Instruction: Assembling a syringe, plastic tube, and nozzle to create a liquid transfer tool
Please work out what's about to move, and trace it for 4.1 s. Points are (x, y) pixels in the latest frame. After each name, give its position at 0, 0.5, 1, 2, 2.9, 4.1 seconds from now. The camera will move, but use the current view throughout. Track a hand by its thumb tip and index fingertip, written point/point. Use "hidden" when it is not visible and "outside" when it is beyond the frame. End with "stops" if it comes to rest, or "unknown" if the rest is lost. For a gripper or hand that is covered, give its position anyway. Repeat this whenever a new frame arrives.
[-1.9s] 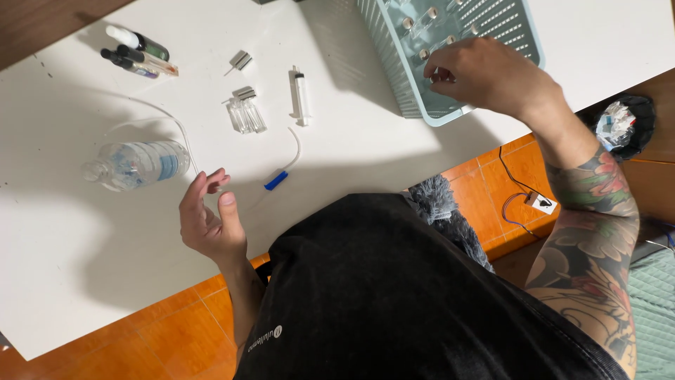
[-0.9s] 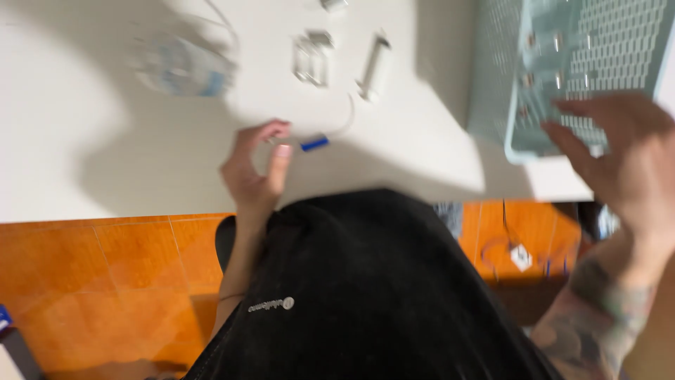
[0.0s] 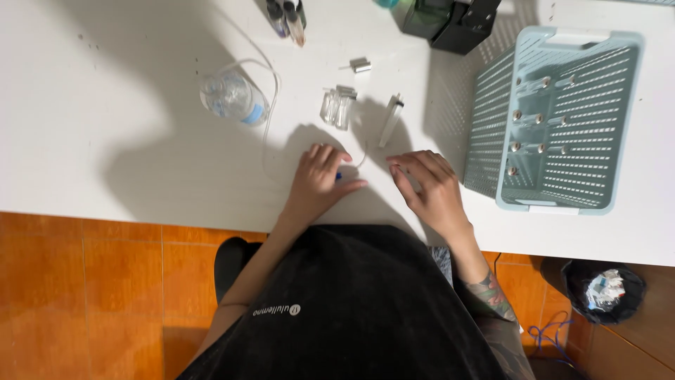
clear plastic syringe: (390, 121) (394, 116) (404, 134) (410, 171) (410, 167) (395, 160)
clear plastic tube with blue clamp: (339, 175) (339, 160) (330, 153) (343, 161) (339, 155) (358, 156)
left hand: (366, 187)/(347, 163) (351, 168)/(345, 165) (322, 156)/(334, 153) (343, 164)/(352, 166) (342, 159)/(349, 157) (351, 159)/(361, 153)
right hand: (391, 167)/(389, 162) (379, 133)/(386, 122) (402, 146)/(407, 121) (396, 176)/(394, 159) (392, 171)/(397, 153) (384, 165)/(385, 151)

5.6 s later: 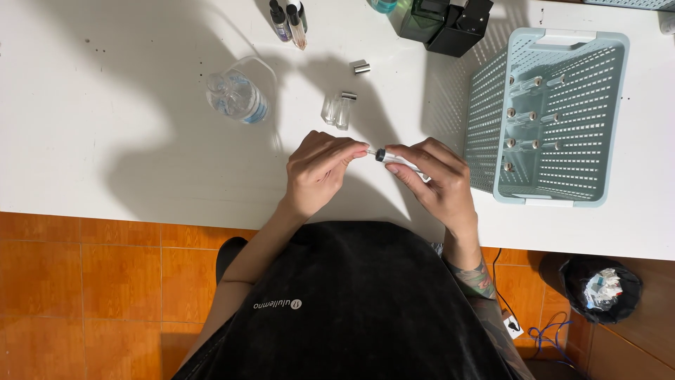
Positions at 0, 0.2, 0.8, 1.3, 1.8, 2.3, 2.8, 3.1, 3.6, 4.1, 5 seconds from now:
clear plastic syringe: (401, 163) (401, 163) (399, 167) (397, 167) (407, 170) (430, 171) (428, 169) (429, 169) (430, 168) (430, 164) (432, 162)
clear plastic tube with blue clamp: (365, 151) (367, 151) (368, 158) (366, 158) (344, 160) (341, 160) (343, 153) (343, 145) (335, 144) (329, 145) (339, 144)
left hand: (355, 146)/(365, 146) (357, 146)/(367, 146) (354, 150)/(367, 156) (353, 151)/(364, 157) (360, 165)/(362, 147) (350, 165)/(352, 155) (347, 158)/(353, 141) (337, 157)/(346, 130) (325, 153)/(328, 127) (322, 154)/(297, 107) (327, 155)/(333, 138)
right hand: (386, 162)/(384, 149) (386, 163)/(384, 148) (387, 165)/(386, 154) (386, 166)/(384, 155) (389, 172)/(389, 157) (413, 171)/(417, 156) (413, 169)/(417, 155) (413, 168)/(416, 154) (412, 169)/(416, 155) (413, 162)/(419, 149) (418, 162)/(423, 149)

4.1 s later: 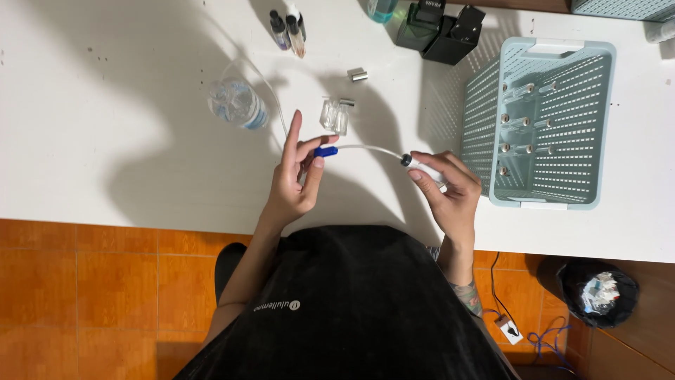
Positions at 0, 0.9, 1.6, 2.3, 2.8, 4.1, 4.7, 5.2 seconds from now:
clear plastic syringe: (424, 170) (426, 168) (373, 173) (361, 166) (355, 169) (357, 168) (352, 163) (350, 169)
clear plastic tube with blue clamp: (326, 152) (335, 151) (293, 155) (279, 153) (273, 152) (283, 143) (280, 138) (277, 135)
left hand: (319, 161)/(294, 115) (324, 162)/(330, 145) (352, 195)/(347, 153) (331, 161)/(352, 147) (334, 163)/(360, 156) (332, 150)/(357, 149) (328, 148)/(353, 145) (324, 148)/(350, 149)
right hand: (408, 168)/(413, 155) (412, 168)/(417, 155) (372, 179)/(376, 146) (377, 177)/(371, 187) (370, 182)/(366, 198) (371, 186)/(368, 198) (370, 188)/(367, 199) (368, 193)/(362, 203)

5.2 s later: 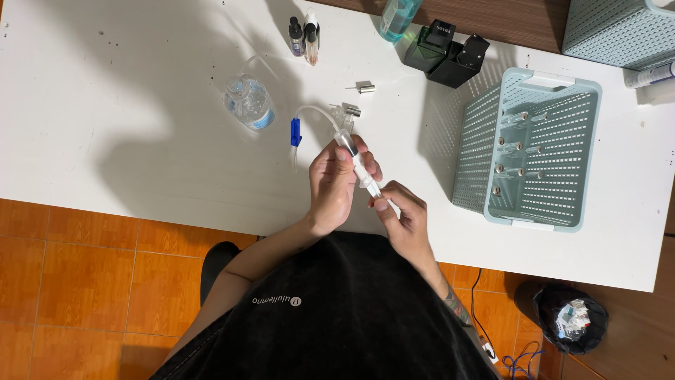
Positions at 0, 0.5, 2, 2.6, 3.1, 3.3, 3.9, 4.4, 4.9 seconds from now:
clear plastic syringe: (363, 171) (359, 172) (369, 177) (369, 182) (370, 186) (368, 186) (366, 184) stops
clear plastic tube with blue clamp: (295, 132) (297, 127) (328, 122) (325, 131) (321, 140) stops
left hand: (341, 148)/(364, 152) (336, 146)/(362, 149) (370, 177)/(390, 178) (371, 186)/(391, 192) (374, 194)/(389, 203) (373, 195)/(388, 203) (371, 190)/(386, 199) stops
right hand: (378, 196)/(370, 206) (373, 199)/(362, 206) (372, 219)/(368, 221) (373, 220)/(367, 222) (372, 223)/(367, 217) (373, 222)/(368, 215) (369, 219)/(367, 219) (371, 223)/(367, 223) (369, 218)/(367, 225)

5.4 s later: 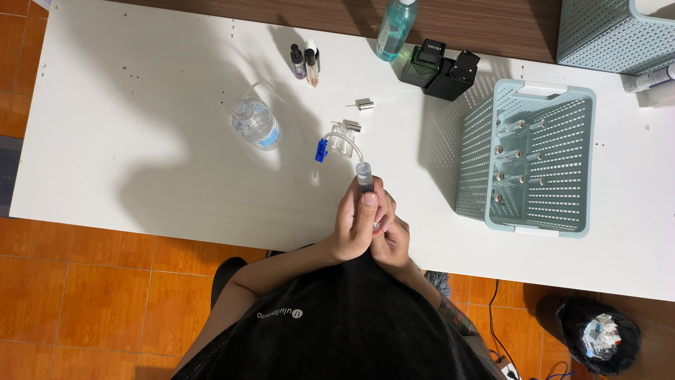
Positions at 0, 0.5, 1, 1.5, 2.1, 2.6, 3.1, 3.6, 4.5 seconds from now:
right hand: (374, 229)/(371, 234) (374, 229)/(371, 232) (377, 225)/(368, 214) (375, 226)/(370, 216) (376, 223)/(370, 219) (375, 221)/(369, 215) (379, 221)/(373, 195) (380, 222)/(379, 193) (379, 215)/(370, 200)

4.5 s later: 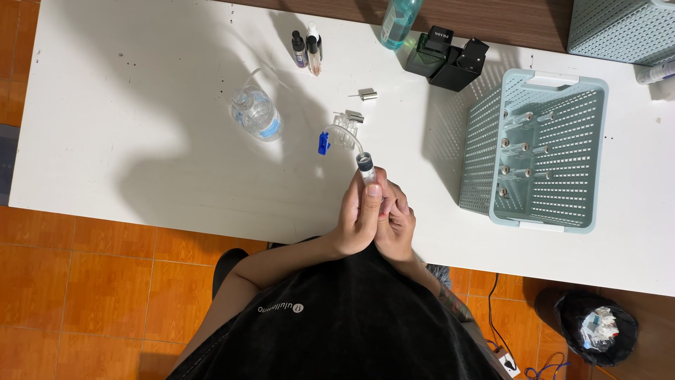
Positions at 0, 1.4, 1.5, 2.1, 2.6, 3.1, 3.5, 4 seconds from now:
clear plastic syringe: (369, 178) (348, 167) (345, 167) stops
clear plastic tube with blue clamp: (324, 142) (299, 145) (296, 147) (294, 145) (291, 142) (286, 138) stops
left hand: (372, 185)/(387, 192) (321, 146)/(350, 149) (320, 146)/(347, 149) (314, 144)/(340, 146) (312, 141)/(337, 143) (307, 138)/(332, 140) stops
right hand: (381, 209)/(371, 194) (368, 192)/(362, 209) (367, 192)/(362, 209) (363, 193)/(362, 207) (367, 197)/(365, 210) stops

